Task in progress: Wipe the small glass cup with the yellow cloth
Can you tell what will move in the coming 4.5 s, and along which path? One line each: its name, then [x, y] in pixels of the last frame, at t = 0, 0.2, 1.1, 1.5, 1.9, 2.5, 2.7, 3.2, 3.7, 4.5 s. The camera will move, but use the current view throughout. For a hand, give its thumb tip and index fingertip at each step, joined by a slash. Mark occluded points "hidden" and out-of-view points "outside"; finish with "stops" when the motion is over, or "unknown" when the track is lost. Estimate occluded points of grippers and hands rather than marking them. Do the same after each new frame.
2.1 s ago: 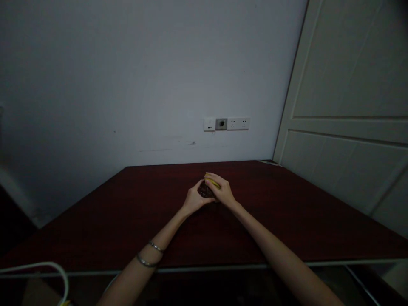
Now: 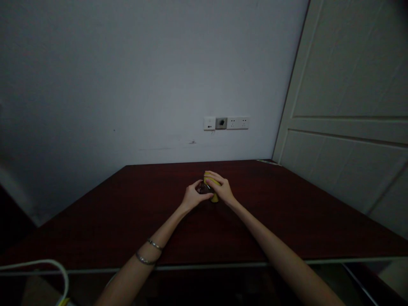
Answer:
yellow cloth: [213, 186] [216, 189] [212, 183] [215, 182] [213, 187] [211, 186] [213, 189] [209, 184] [203, 179] [208, 179]
left hand: [212, 195]/[207, 182] [213, 196]/[207, 180] [205, 183]/[206, 185] [205, 184]/[206, 186] [209, 191]/[206, 180] [209, 192]/[204, 179] [211, 197]/[205, 178] [209, 193]/[201, 176] stops
right hand: [208, 181]/[205, 176] [212, 176]/[208, 173] [205, 194]/[208, 169] [207, 183]/[212, 168] [205, 183]/[209, 172] [207, 181]/[206, 172] [212, 176]/[208, 172] [206, 183]/[202, 174] [201, 186]/[196, 177] [203, 178]/[197, 174]

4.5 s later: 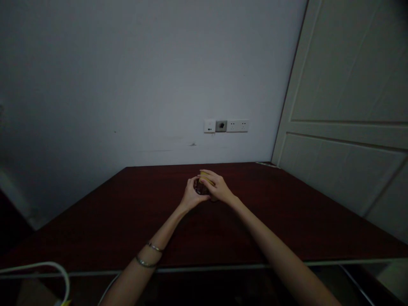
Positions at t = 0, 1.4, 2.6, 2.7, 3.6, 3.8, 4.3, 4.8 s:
yellow cloth: [208, 182] [212, 190] [212, 191] [211, 187] [210, 190] stops
left hand: [208, 196]/[200, 179] [209, 193]/[202, 183] [207, 189]/[202, 184] [205, 187]/[201, 184] [207, 192]/[206, 186] [207, 193]/[206, 187] [208, 197]/[203, 182] [209, 197]/[203, 181]
right hand: [203, 181]/[198, 176] [208, 176]/[203, 172] [210, 177]/[205, 172] [206, 185]/[204, 171] [203, 187]/[202, 179] stops

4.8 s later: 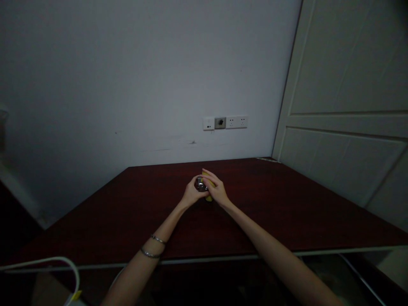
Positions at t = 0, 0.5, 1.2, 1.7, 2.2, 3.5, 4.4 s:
left hand: [210, 192]/[204, 177] [211, 193]/[203, 177] [209, 196]/[205, 179] [210, 197]/[207, 181] stops
right hand: [205, 180]/[201, 175] [208, 177]/[204, 171] [201, 187]/[197, 183] [201, 189]/[196, 184] [203, 184]/[199, 180] [206, 179]/[203, 175] [207, 180]/[204, 171]

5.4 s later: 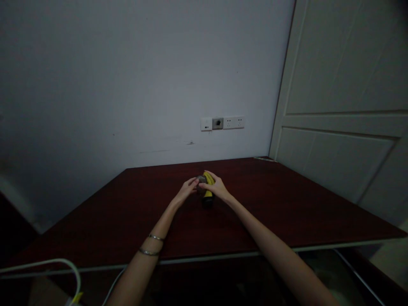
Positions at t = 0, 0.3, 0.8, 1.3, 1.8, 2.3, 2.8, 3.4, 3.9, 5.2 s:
left hand: [198, 180]/[200, 179] [206, 191]/[204, 181] [207, 192]/[199, 176] [207, 193]/[199, 175] [208, 197]/[201, 176] [209, 197]/[204, 179] [210, 194]/[205, 178] [208, 190]/[205, 180] [206, 186]/[205, 179] [207, 191]/[205, 184]
right hand: [201, 185]/[204, 171] [201, 184]/[205, 170] [205, 179]/[201, 172] [203, 182]/[200, 175] [203, 182]/[199, 177] [201, 186]/[196, 183] [203, 181]/[200, 178] [203, 183]/[198, 179] [204, 180]/[201, 175] [201, 190]/[196, 186]

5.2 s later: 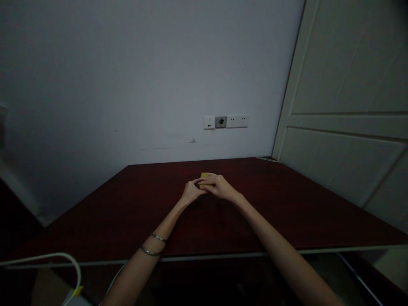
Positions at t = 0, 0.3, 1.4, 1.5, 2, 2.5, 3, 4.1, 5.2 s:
yellow cloth: [206, 180] [210, 184] [211, 187] [210, 185] [211, 184] [212, 183] [209, 182] [210, 180] [211, 184]
left hand: [208, 190]/[206, 183] [208, 189]/[205, 183] [208, 186]/[207, 178] [207, 182]/[206, 179] [205, 182]/[207, 181] [210, 193]/[207, 179] [209, 192]/[203, 178] [210, 192]/[204, 175] [208, 187]/[204, 177]
right hand: [203, 189]/[198, 185] [202, 180]/[197, 177] [211, 175]/[208, 171] [209, 179]/[207, 170] [204, 194]/[207, 171] [205, 186]/[208, 173] [204, 184]/[200, 178] [203, 172]/[198, 171] [208, 170]/[203, 166]

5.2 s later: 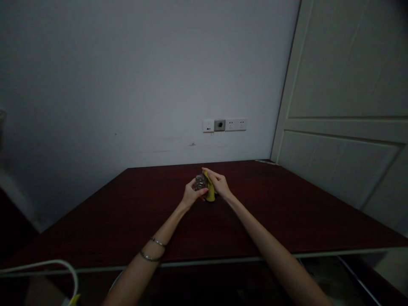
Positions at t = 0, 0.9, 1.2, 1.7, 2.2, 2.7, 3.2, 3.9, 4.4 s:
left hand: [208, 190]/[204, 180] [208, 193]/[204, 180] [209, 193]/[204, 178] [209, 193]/[204, 180] [208, 188]/[206, 182] [205, 184]/[206, 185] [199, 181]/[207, 187] [208, 192]/[205, 182] [208, 195]/[204, 180]
right hand: [208, 173]/[202, 169] [201, 191]/[195, 187] [201, 176]/[198, 174] [201, 180]/[196, 178] [212, 172]/[207, 170] [204, 197]/[205, 170] [201, 191]/[207, 169] [203, 185]/[205, 174] [204, 184]/[198, 178]

